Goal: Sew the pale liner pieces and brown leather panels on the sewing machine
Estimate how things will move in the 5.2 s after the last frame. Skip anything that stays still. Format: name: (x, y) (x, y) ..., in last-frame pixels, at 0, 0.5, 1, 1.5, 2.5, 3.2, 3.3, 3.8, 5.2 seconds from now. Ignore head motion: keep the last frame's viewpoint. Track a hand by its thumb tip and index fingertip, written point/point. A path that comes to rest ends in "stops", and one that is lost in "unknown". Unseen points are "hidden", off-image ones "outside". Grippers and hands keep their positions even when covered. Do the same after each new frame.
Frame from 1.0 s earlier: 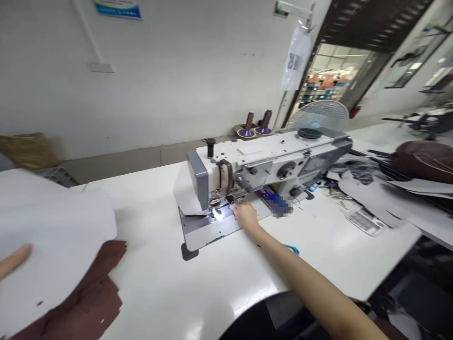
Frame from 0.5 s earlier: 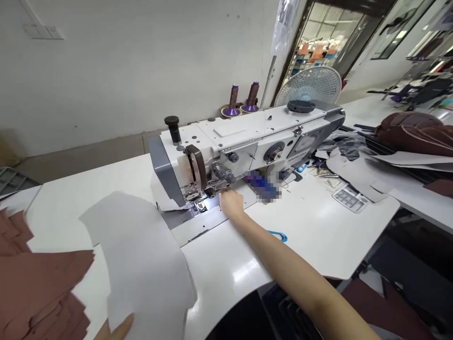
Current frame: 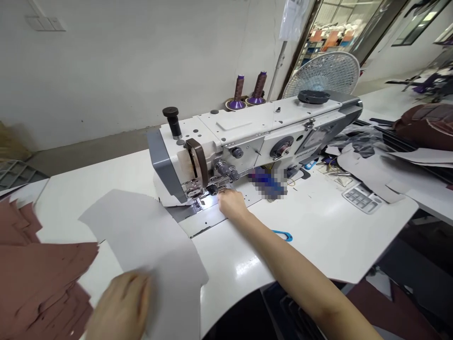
pale-backed brown leather panel: (152, 255) (156, 245) (154, 243) (158, 244) (169, 254) (167, 251) (167, 249) (147, 250) (143, 246)
left hand: (153, 281)/(159, 268) (183, 247)/(190, 230) (178, 223)/(186, 212) (175, 204)/(179, 207) (199, 242)/(199, 226) (196, 240)/(196, 223) (195, 235)/(195, 223) (188, 227)/(200, 214) (191, 217)/(199, 208)
right hand: (222, 199)/(221, 201) (224, 193)/(222, 194) (223, 198)/(215, 190) (219, 198)/(217, 193) (217, 241)/(219, 246) (215, 231)/(215, 236) (210, 229)/(212, 234) (208, 225)/(205, 223) (206, 221)/(200, 215)

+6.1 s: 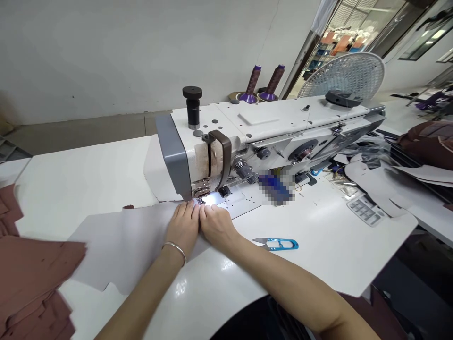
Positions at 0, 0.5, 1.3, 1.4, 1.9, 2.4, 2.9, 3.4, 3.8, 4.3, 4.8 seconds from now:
pale-backed brown leather panel: (136, 242) (138, 223) (133, 190) (131, 190) (136, 182) (133, 176) (130, 177) (112, 202) stops
right hand: (206, 216)/(201, 215) (207, 215)/(203, 214) (207, 216)/(204, 217) (207, 215)/(205, 217) (207, 220)/(204, 220) (205, 216)/(201, 213) (206, 216)/(203, 215) (206, 213)/(203, 215) (205, 207)/(202, 211) (209, 215)/(206, 217) (207, 214)/(204, 213)

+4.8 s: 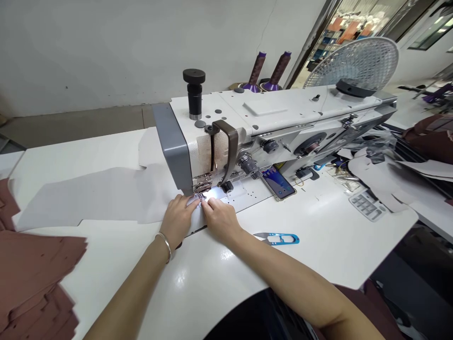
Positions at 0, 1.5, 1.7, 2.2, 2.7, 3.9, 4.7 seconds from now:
pale-backed brown leather panel: (110, 196) (189, 293) (198, 270) (199, 294) (200, 286) (204, 281) (201, 267)
left hand: (188, 207)/(199, 201) outside/(240, 330) (226, 301)/(226, 307) (197, 215)/(207, 206) (196, 211)/(204, 204) (194, 211)/(204, 203) (195, 213)/(197, 204)

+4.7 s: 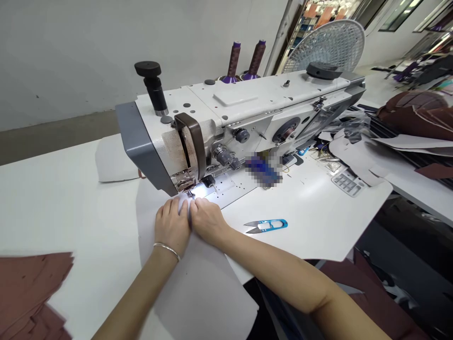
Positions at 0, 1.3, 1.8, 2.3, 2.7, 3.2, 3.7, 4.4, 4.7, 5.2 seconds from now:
pale-backed brown leather panel: (195, 264) (180, 233) (169, 219) (163, 214) (158, 206) (152, 201) (147, 194) (147, 189) (145, 185) (154, 166)
left hand: (184, 212)/(186, 203) (185, 212)/(189, 202) (182, 211)/(190, 200) (185, 212)/(194, 204) (181, 211)/(192, 201) (181, 210)/(191, 200) (182, 210)/(191, 201) (184, 209)/(189, 200) (177, 205)/(184, 195) (179, 203)/(184, 195)

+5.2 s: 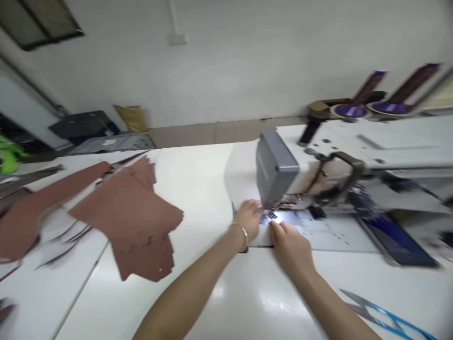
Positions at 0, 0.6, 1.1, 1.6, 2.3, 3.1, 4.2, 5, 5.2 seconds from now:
pale-backed brown leather panel: (127, 203) (127, 203) (129, 208) (104, 176) (225, 236) hidden hidden hidden hidden
long brown leather panels: (46, 203) (46, 203) (46, 203) (46, 203) (46, 203) (26, 213) hidden outside outside
stack of pale-backed brown panels: (62, 236) (62, 236) (62, 236) (62, 236) (62, 236) (62, 236) (62, 236) outside outside
left hand: (258, 215)/(262, 211) (254, 223)/(258, 216) (133, 235)/(133, 225) (106, 180)/(116, 184) (236, 249)/(248, 238) (9, 245)/(24, 228) unknown
right hand: (273, 229)/(271, 230) (264, 238)/(262, 232) (264, 242)/(261, 237) (264, 241)/(260, 237) (244, 243)/(244, 238) unknown

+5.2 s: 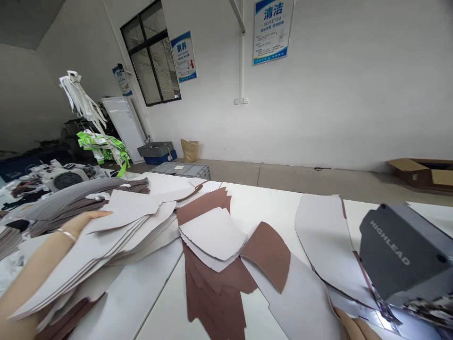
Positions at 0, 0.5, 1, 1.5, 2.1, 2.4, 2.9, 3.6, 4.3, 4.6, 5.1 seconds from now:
pale-backed brown leather panel: hidden (306, 306) (311, 321) outside (322, 325) (316, 316) (317, 306) (314, 300) (315, 297) (314, 296) (312, 289)
stack of pale-backed brown panels: (113, 241) (66, 198) (203, 228) (236, 217) stops
left hand: (111, 209)/(112, 215) (124, 146)/(101, 152) (223, 239)/(221, 228) (287, 281)/(289, 276) outside (381, 330)/(398, 332) (379, 329)/(401, 331) (382, 323)/(391, 319) (383, 324)/(389, 317) (381, 325)/(386, 317) (379, 324)/(379, 312)

